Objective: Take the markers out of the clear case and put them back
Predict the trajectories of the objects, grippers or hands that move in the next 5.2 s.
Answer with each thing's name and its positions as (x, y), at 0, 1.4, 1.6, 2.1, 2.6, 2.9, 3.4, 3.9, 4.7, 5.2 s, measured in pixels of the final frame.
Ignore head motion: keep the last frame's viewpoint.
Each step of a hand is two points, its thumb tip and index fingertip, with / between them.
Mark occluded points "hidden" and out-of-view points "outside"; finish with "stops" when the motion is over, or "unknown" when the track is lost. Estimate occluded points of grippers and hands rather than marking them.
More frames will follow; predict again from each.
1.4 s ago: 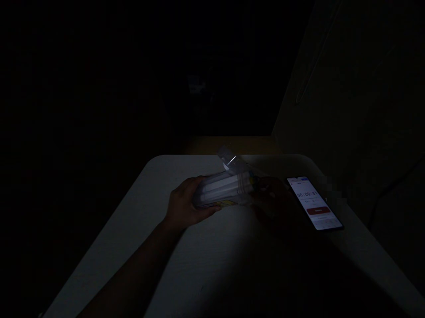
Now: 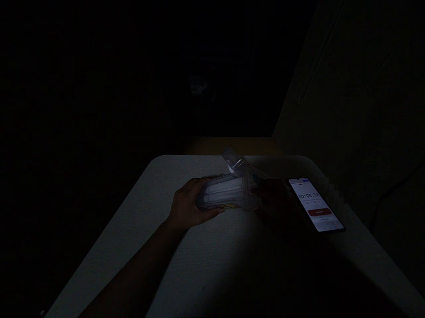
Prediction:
clear plastic marker case: (226, 192) (221, 189) (221, 189) (221, 188) (217, 183) (217, 183) (218, 183) (219, 182) (221, 187) (227, 194)
white marker with pink tip: hidden (244, 187) (243, 186) (248, 183) (265, 174) (266, 182) (265, 182) hidden hidden hidden
left hand: (221, 210)/(214, 179) (217, 208)/(209, 180) (218, 207)/(209, 179) (218, 206)/(207, 179) (215, 202)/(203, 178) (216, 202)/(204, 178) (216, 202)/(204, 178) (216, 202)/(204, 178) (218, 206)/(208, 179) (221, 212)/(214, 181)
right hand: (260, 206)/(252, 192) (276, 193)/(268, 185) (269, 194)/(265, 183) (269, 192)/(260, 178) (276, 187)/(274, 174) (270, 190)/(270, 180) (267, 193)/(268, 184) (256, 200)/(256, 183) (260, 203)/(255, 178) (255, 211)/(250, 198)

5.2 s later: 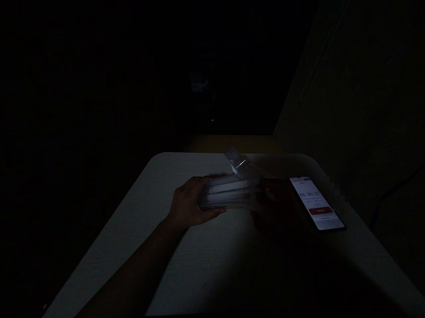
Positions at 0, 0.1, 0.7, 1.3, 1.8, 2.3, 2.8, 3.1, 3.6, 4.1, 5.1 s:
clear plastic marker case: (228, 192) (228, 192) (225, 189) (220, 184) (219, 184) (220, 183) (221, 184) (215, 180) stops
white marker with teal tip: hidden (237, 191) (236, 191) (240, 185) (241, 183) (241, 183) (245, 185) (256, 182) (258, 183) hidden hidden
left hand: (222, 210)/(215, 179) (222, 210)/(215, 179) (221, 208)/(212, 179) (218, 202)/(207, 177) (218, 202)/(207, 176) (219, 201)/(207, 176) (218, 202)/(207, 176) (217, 199)/(204, 176) stops
right hand: (256, 209)/(251, 196) (254, 210)/(250, 196) (263, 203)/(261, 193) (271, 196)/(267, 189) (271, 196)/(268, 185) (267, 200)/(255, 182) (268, 195)/(263, 185) (269, 193)/(264, 178) (265, 194)/(265, 183) unknown

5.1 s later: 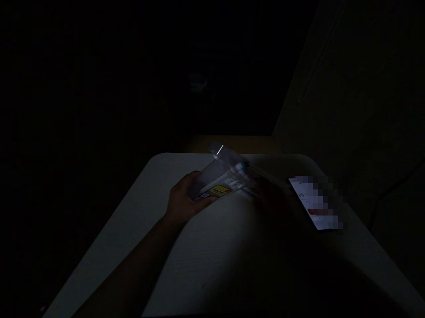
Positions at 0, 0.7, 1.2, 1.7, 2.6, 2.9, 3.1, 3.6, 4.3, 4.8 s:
clear plastic marker case: (214, 178) (220, 185) (223, 189) (223, 189) (215, 180) (212, 178) (213, 178) (213, 178) (220, 186) (225, 191)
white marker with black lettering: hidden hidden (232, 189) (231, 193) (244, 181) (260, 177) (261, 183) hidden hidden hidden
left hand: (214, 197)/(202, 174) (217, 204)/(207, 176) (219, 207)/(211, 177) (218, 207)/(211, 178) (213, 198)/(201, 175) (212, 196)/(199, 175) (212, 197)/(200, 175) (213, 197)/(201, 174) (217, 204)/(207, 177) (219, 209)/(213, 180)
right hand: (258, 199)/(257, 178) (252, 205)/(245, 184) (256, 203)/(249, 192) (255, 206)/(253, 194) (272, 190)/(265, 180) (277, 187)/(272, 175) (274, 192)/(268, 183) (250, 205)/(252, 184) (257, 200)/(260, 172) (250, 207)/(244, 195)

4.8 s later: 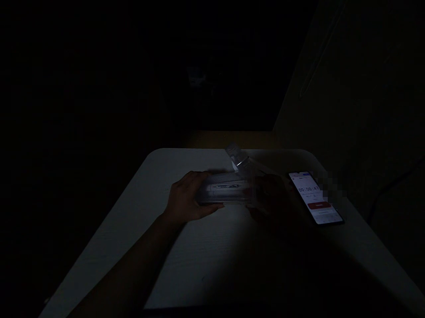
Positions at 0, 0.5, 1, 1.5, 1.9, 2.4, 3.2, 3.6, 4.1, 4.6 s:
clear plastic marker case: (226, 187) (226, 187) (223, 184) (219, 181) (218, 179) (218, 179) (214, 174) stops
white marker with light blue tip: hidden (235, 187) (232, 183) (235, 181) (238, 179) (241, 176) (260, 169) (261, 174) hidden hidden
left hand: (220, 205)/(213, 176) (221, 205)/(214, 176) (219, 203)/(211, 174) (218, 199)/(207, 173) (217, 197)/(205, 172) (218, 196)/(205, 171) (213, 193)/(201, 170) stops
right hand: (252, 203)/(246, 191) (254, 205)/(248, 188) (258, 202)/(250, 189) (265, 194)/(261, 184) (268, 191)/(264, 178) (266, 192)/(255, 170) (267, 183)/(269, 175) (264, 187)/(264, 177) (253, 199)/(257, 179) (251, 200)/(258, 178)

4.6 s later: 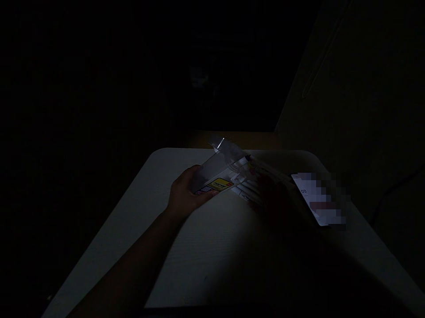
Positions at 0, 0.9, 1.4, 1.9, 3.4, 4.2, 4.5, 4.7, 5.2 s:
clear plastic marker case: (216, 172) (226, 184) (223, 182) (220, 180) (216, 173) (219, 178) (224, 183) (225, 184) (222, 182)
white marker with yellow tip: hidden (236, 183) (234, 185) (234, 177) (259, 177) hidden hidden hidden hidden
white marker with purple tip: hidden hidden hidden hidden hidden (230, 178) (233, 187) (234, 189) (235, 183)
left hand: (215, 191)/(202, 168) (222, 203)/(213, 173) (219, 201)/(210, 172) (218, 199)/(208, 171) (216, 194)/(204, 169) (218, 198)/(207, 171) (221, 202)/(212, 173) stops
right hand: (252, 200)/(258, 177) (257, 202)/(250, 188) (260, 202)/(255, 188) (263, 196)/(258, 176) (255, 197)/(257, 177) (270, 188)/(278, 158) (254, 206)/(247, 186) (253, 204)/(246, 190) (261, 198)/(257, 188)

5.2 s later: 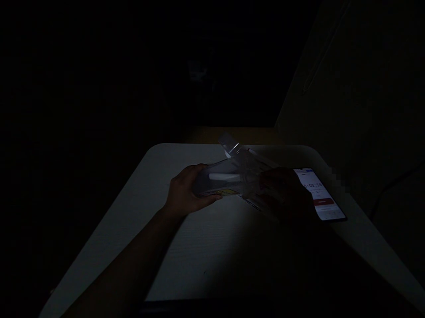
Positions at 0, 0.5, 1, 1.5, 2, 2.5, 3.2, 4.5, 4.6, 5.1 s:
clear plastic marker case: (221, 178) (220, 177) (215, 170) (215, 171) (215, 170) (215, 171) (224, 181) (214, 170) stops
white marker with purple tip: (234, 178) (238, 174) (261, 164) (263, 172) hidden hidden hidden hidden hidden hidden
white marker: hidden hidden hidden hidden hidden hidden (237, 183) (272, 162) (270, 171) (264, 173)
right hand: (262, 193)/(258, 183) (270, 185)/(261, 173) (279, 179)/(272, 167) (266, 185)/(264, 175) (247, 201)/(258, 177) unknown

